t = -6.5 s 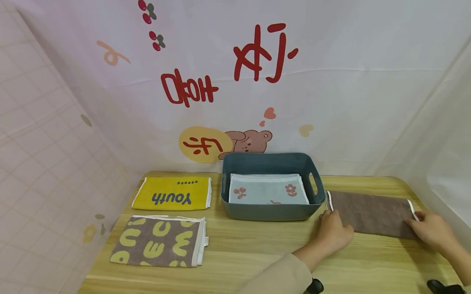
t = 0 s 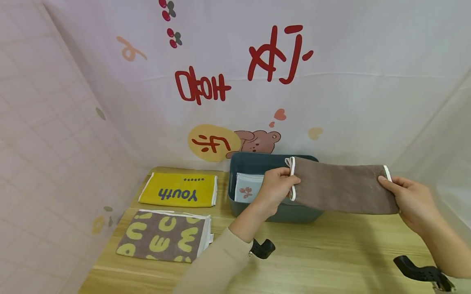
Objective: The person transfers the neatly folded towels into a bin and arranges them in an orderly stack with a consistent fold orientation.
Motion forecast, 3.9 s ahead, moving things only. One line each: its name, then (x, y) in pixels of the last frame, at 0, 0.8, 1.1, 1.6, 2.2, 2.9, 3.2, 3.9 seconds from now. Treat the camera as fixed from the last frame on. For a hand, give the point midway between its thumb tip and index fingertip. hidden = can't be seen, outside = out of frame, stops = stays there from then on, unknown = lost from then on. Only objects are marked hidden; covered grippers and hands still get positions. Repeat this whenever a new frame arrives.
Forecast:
plain brown towel: (342, 187) (303, 176) (294, 173) (281, 173) (279, 178) (276, 185) stops
left hand: (302, 178) (265, 169) (256, 169) (246, 170) (243, 174) stops
right hand: (380, 183) (341, 168) (332, 166) (318, 167) (313, 174) (308, 179) stops

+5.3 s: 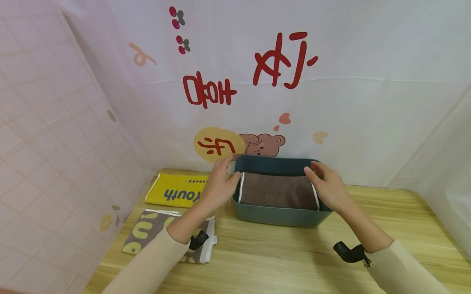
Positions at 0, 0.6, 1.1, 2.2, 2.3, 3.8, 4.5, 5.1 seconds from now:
left hand: (238, 165) (218, 172) (197, 180) (151, 201) (150, 202) (139, 228) (144, 230) (144, 230)
right hand: (311, 166) (298, 171) (271, 182) (218, 206) (213, 212) (206, 234) (205, 236) (197, 235)

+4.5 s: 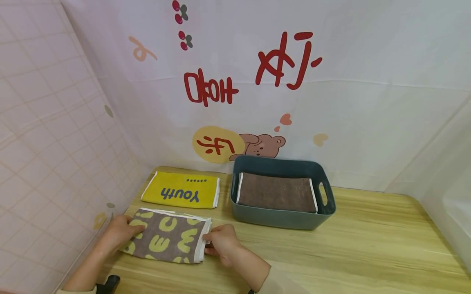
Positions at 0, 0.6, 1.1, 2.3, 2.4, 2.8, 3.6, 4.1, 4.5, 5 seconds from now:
brown towel with yellow letters: (166, 236) (165, 236) (164, 234) (174, 217) (176, 214) (185, 207) (217, 189) (243, 181) (258, 180) (271, 180)
left hand: (139, 230) (139, 230) (136, 222) (146, 204) (147, 202) (154, 194) (181, 180) (206, 175) (222, 170) (233, 173)
right hand: (203, 237) (194, 235) (195, 233) (211, 219) (213, 217) (224, 209) (257, 190) (282, 181) (296, 181) (309, 179)

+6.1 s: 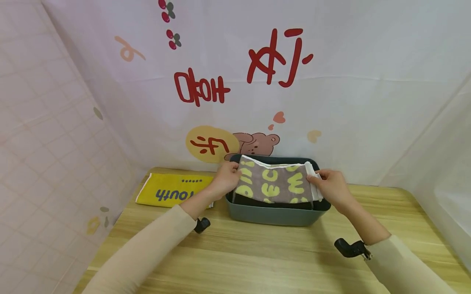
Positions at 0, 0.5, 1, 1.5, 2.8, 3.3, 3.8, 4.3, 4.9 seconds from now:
brown towel with yellow letters: (276, 182) (275, 185) (274, 187) (273, 190) stops
left hand: (243, 171) (243, 173) (243, 179) (243, 185) (243, 164) (226, 161) (211, 161) (191, 161) (167, 172)
right hand: (309, 176) (306, 180) (304, 182) (306, 181) (314, 171) (307, 170) (299, 171) (285, 175) (253, 185)

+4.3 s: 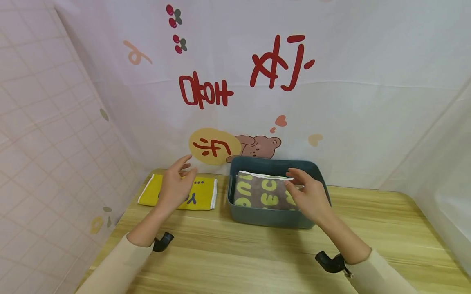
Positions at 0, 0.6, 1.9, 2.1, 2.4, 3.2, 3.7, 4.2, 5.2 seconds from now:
yellow Youth towel: (184, 194) (184, 194) (184, 194) (184, 194) (178, 192) (179, 193) (178, 199) (175, 208) (171, 221)
left hand: (194, 162) (170, 173) (142, 191) (142, 192) (147, 193) (151, 198) (149, 203) (144, 209) (137, 205)
right hand: (287, 177) (256, 187) (200, 213) (198, 215) (200, 211) (203, 216) (203, 224) (200, 237) (205, 223)

